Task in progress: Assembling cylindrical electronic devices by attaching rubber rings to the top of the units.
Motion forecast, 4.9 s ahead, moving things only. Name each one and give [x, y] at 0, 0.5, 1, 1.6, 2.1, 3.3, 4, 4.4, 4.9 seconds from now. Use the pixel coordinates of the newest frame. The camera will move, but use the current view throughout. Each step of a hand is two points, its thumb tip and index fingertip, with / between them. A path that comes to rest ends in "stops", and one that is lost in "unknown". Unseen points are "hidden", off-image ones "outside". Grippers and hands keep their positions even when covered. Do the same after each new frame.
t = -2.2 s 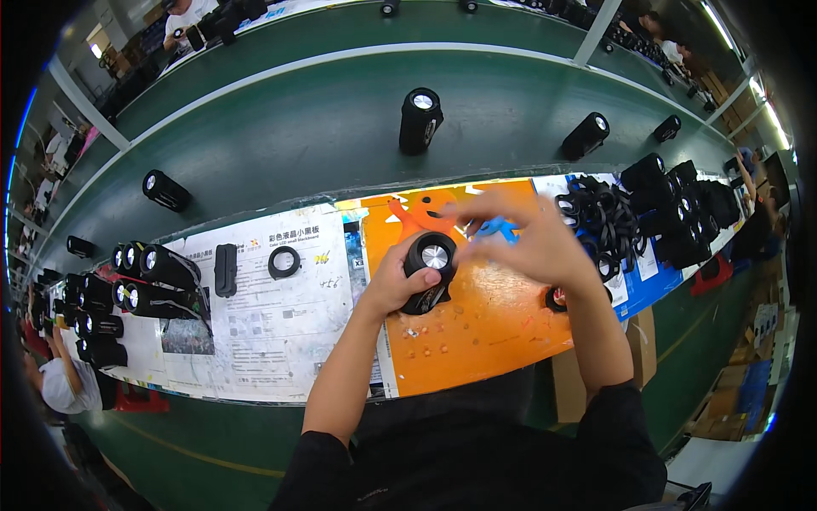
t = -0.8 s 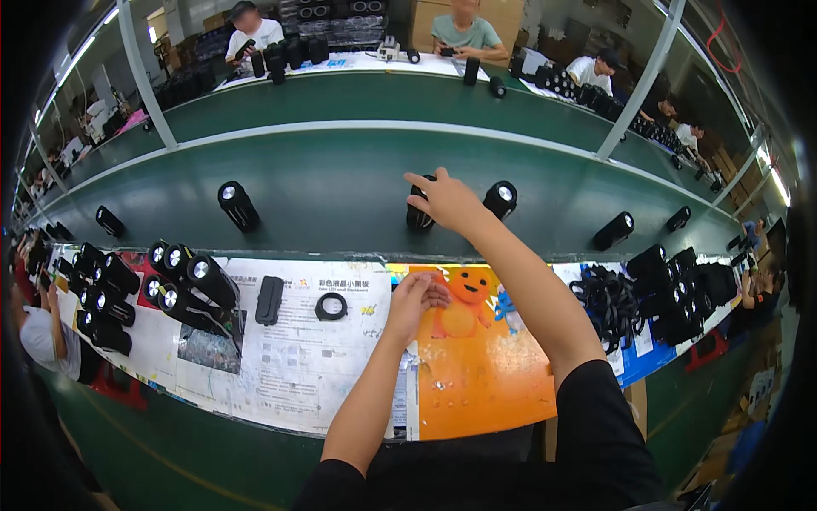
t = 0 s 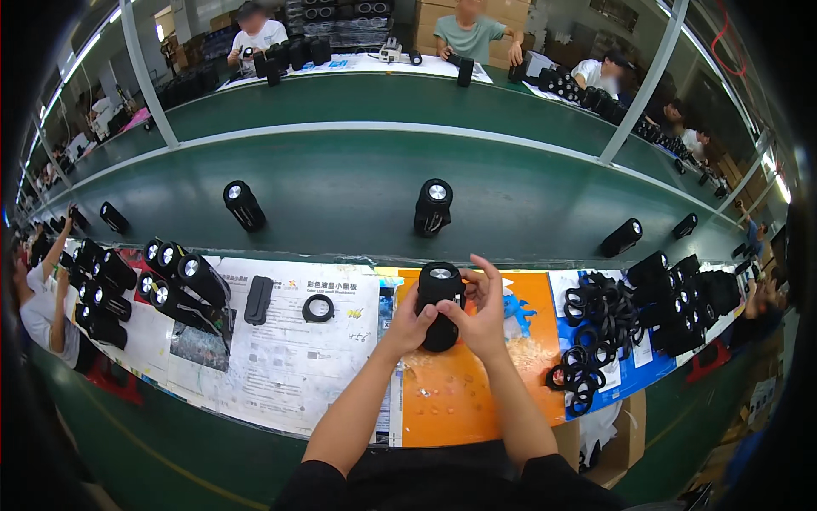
black cylindrical speaker: [440, 304] [438, 292] [420, 304] [419, 308] [424, 309] [442, 328] stops
left hand: [427, 302]/[435, 279] [423, 310]/[418, 283] [401, 307]/[411, 279] [409, 313]/[419, 283] [419, 310]/[427, 282] [445, 319]/[445, 285] [449, 319]/[454, 292] unknown
right hand: [439, 306]/[470, 256] [419, 334]/[432, 301] [408, 346]/[424, 305] [408, 353]/[422, 319] [412, 349]/[426, 312] [555, 296]/[559, 293] [493, 323]/[497, 307] [505, 320]/[508, 309] [501, 320]/[499, 314]

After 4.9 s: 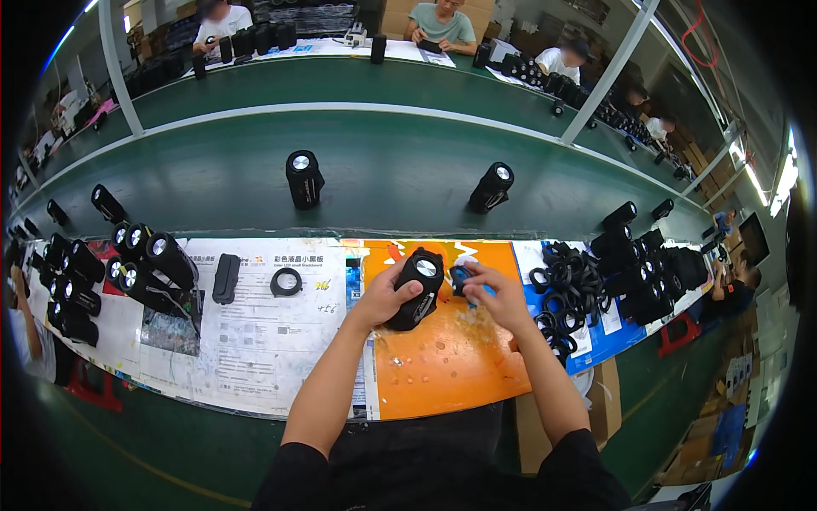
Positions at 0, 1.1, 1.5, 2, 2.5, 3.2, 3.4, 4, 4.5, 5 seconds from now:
black cylindrical speaker: [415, 290] [411, 294] [407, 308] [399, 307] [379, 279] [452, 183] stops
black cylindrical speaker: [304, 179] [304, 179] [304, 179] [304, 179] [304, 179] [304, 179] [338, 173] [374, 247] [396, 252] [377, 260]
black rubber ring: [461, 280] [424, 268] [414, 293] [401, 295] [356, 256] [460, 172] stops
left hand: [422, 282]/[425, 260] [421, 289]/[424, 265] [416, 297]/[425, 279] [399, 295]/[414, 287] [336, 245]/[381, 240] [381, 252]/[390, 249] [383, 247]/[390, 247] [369, 263]/[382, 236] [398, 274]/[393, 245] [365, 267]/[373, 244]
right hand: [467, 288]/[465, 282] [437, 286]/[437, 278] [427, 308]/[426, 292] [458, 244]/[465, 270] [421, 276]/[406, 270] [380, 187]/[409, 151] [363, 192]/[398, 170] [374, 301]/[388, 263] [386, 303]/[401, 268] [373, 313]/[389, 279]

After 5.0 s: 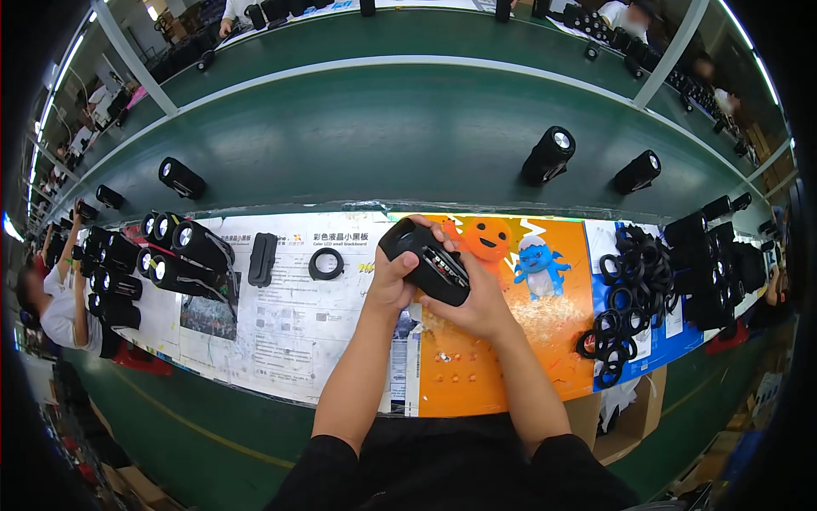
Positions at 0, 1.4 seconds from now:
black cylindrical speaker: [425, 262] [494, 297]
left hand: [415, 256]/[428, 223] [462, 285]/[483, 250]
right hand: [425, 301]/[447, 261] [442, 308]/[484, 273]

